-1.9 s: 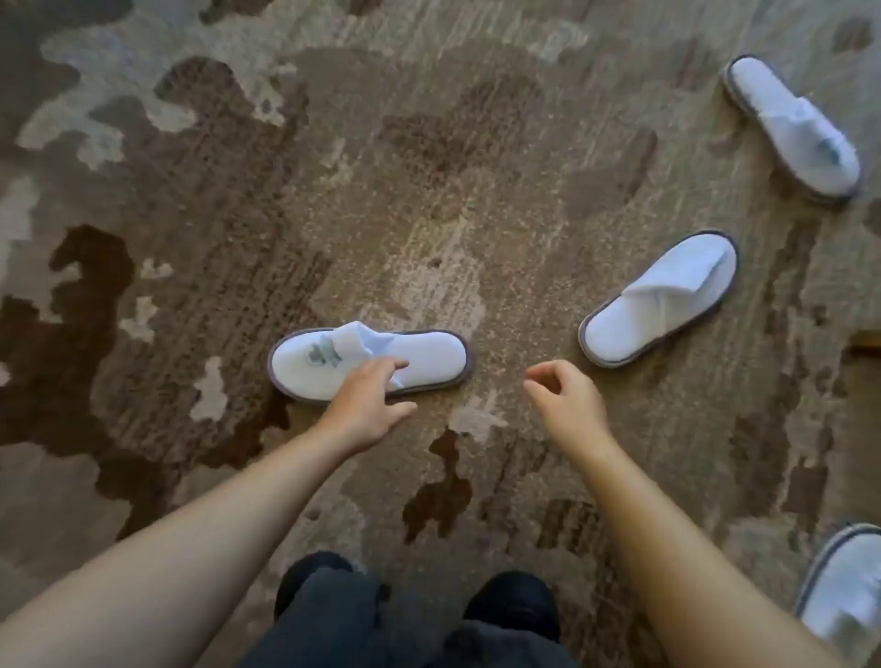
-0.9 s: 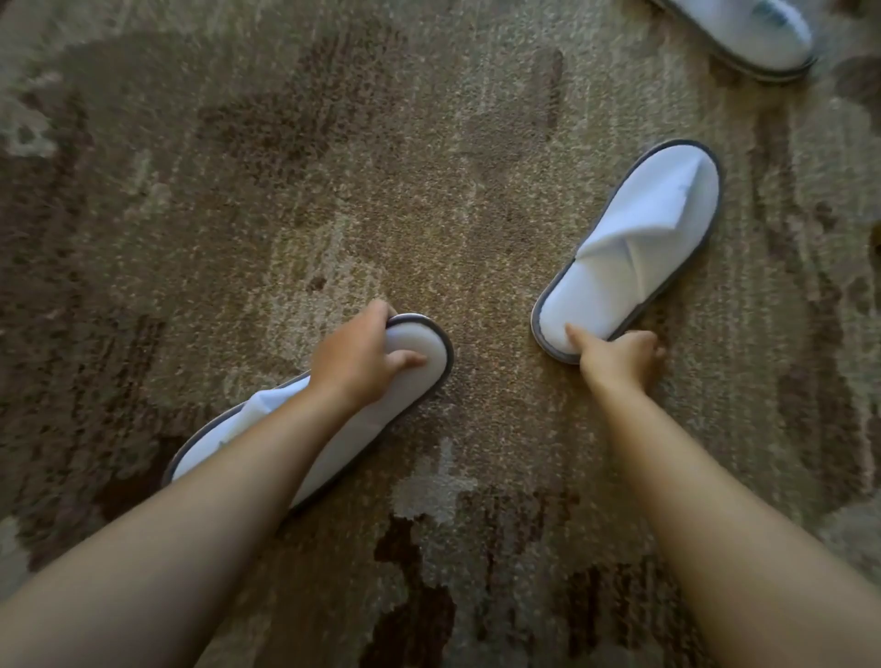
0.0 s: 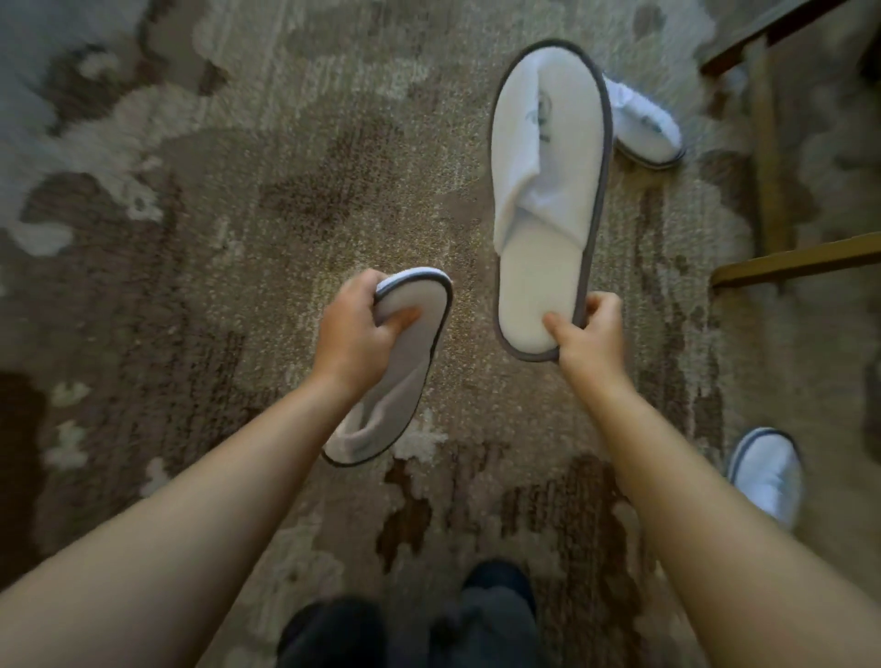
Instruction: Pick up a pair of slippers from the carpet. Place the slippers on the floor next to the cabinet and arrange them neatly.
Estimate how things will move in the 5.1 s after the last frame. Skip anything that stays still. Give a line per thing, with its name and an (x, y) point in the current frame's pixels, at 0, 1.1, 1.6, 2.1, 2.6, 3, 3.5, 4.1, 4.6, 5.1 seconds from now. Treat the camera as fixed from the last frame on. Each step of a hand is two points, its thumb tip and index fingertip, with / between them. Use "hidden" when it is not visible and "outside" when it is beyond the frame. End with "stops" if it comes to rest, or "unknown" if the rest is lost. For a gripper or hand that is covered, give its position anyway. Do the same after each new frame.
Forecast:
white slipper with grey trim: (395, 375) hidden hidden hidden hidden hidden hidden hidden outside outside
white slipper with grey trim: (548, 201) hidden hidden hidden hidden hidden hidden hidden outside outside

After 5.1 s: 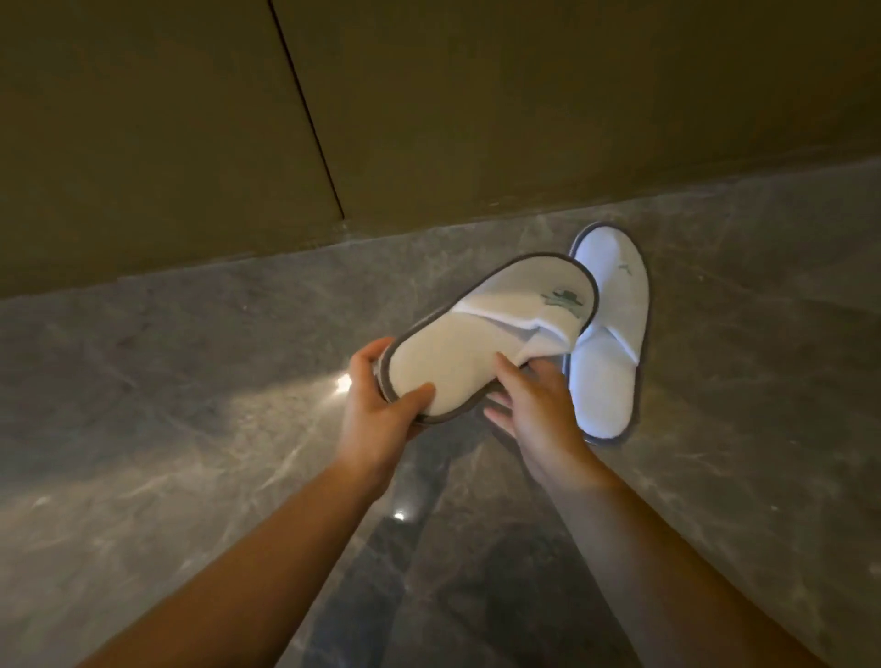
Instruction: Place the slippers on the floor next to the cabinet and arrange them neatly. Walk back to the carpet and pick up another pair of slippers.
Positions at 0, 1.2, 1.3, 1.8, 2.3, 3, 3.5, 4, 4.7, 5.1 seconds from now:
white slipper with grey trim: (487, 333) (326, 388) (327, 386) (321, 356) stops
white slipper with grey trim: (610, 333) (610, 333) (610, 333) (610, 333) (604, 323) (449, 337) (438, 337) (214, 319) (214, 319) hidden
left hand: (429, 384)/(398, 344) (365, 509)/(341, 418) (363, 506)/(343, 417) (364, 473)/(338, 387) (384, 459)/(360, 390) (372, 469)/(346, 391) (369, 468)/(341, 391) outside unknown
right hand: (491, 360)/(496, 347) (421, 482)/(441, 409) (423, 480)/(440, 407) (436, 454)/(461, 396) (552, 408)/(623, 385) (427, 446)/(482, 388) (421, 446)/(478, 385) (135, 428)/(202, 349) unknown

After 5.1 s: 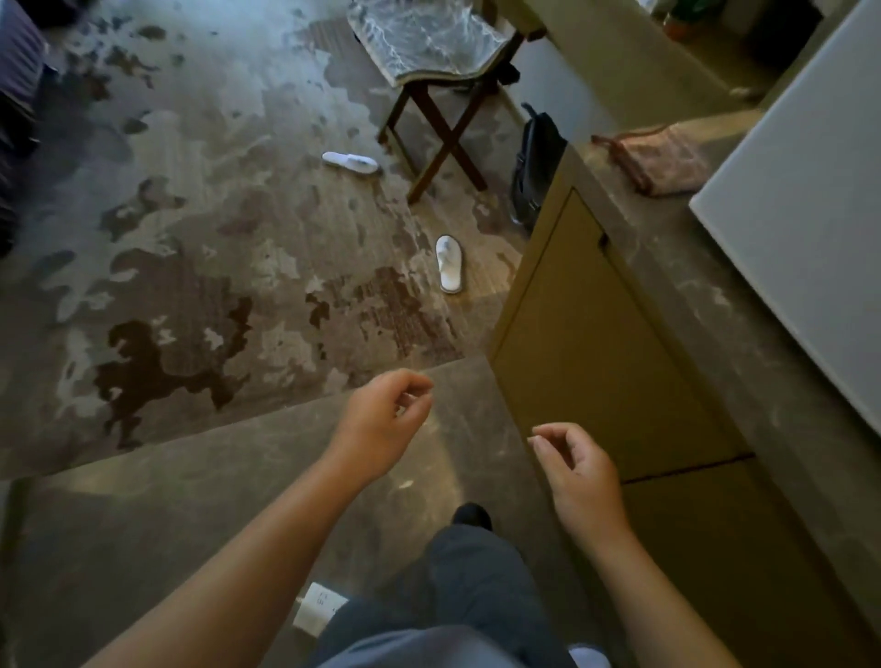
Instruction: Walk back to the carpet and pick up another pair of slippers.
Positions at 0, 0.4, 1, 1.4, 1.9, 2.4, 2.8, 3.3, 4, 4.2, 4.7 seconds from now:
white slipper with grey trim: (449, 263) (449, 263) (449, 263) (449, 263) (449, 263) (426, 241) (390, 200) (370, 172) (369, 170) (369, 169) (333, 126)
white slipper with grey trim: (351, 163) (351, 163) (351, 163) (351, 163) (351, 163) (351, 163) (351, 163) (351, 163) (346, 161) (344, 167) (305, 136)
left hand: (429, 390)/(434, 379) (358, 264)/(365, 252) (336, 69)/(342, 68) (383, 118)/(387, 122) (419, 226)/(422, 228) (411, 227)/(413, 228) (369, 188)/(370, 190) (333, 163)/(333, 162) (350, 167)/(348, 162) (346, 167)/(346, 171) (301, 131)/(300, 136)
right hand: (530, 433)/(528, 435) (440, 195)/(436, 189) (416, 107)/(412, 102) (441, 135)/(445, 134) (442, 256)/(458, 256) (420, 256)/(439, 247) (385, 217)/(402, 208) (358, 187)/(376, 179) (358, 183)/(374, 176) (357, 182)/(373, 174) (324, 143)/(340, 133)

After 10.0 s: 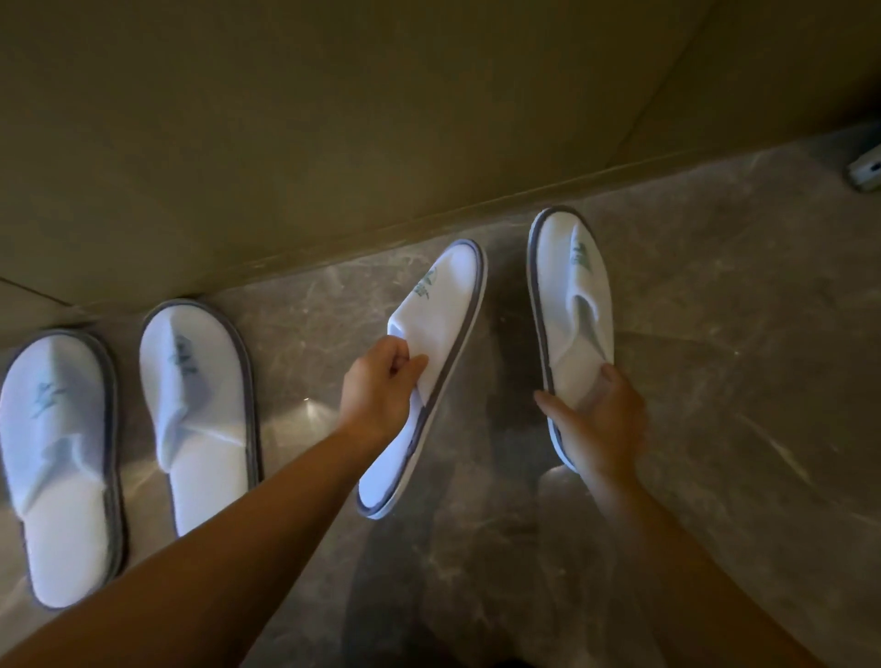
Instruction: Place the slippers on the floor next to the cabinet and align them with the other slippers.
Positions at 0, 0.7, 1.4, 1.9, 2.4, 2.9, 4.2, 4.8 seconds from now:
white slipper with grey trim: (573, 328) (583, 344) (583, 344) (583, 344) (583, 344) (583, 337) (466, 339) (462, 339)
white slipper with grey trim: (424, 364) (394, 353) (363, 389) (345, 372) (340, 378) stops
left hand: (414, 353)/(402, 375) (395, 342)/(395, 346) (270, 472)/(241, 408) (259, 518)/(240, 440) (274, 493)/(255, 428) (380, 475)/(374, 404) (380, 477)/(376, 404) (390, 459)/(381, 388)
right hand: (531, 388)/(593, 364) (397, 369)/(416, 345) (345, 473)/(396, 394) (312, 477)/(356, 392) (305, 464)/(359, 384) (524, 420)/(599, 381) (467, 441)/(519, 379) (446, 415)/(502, 364)

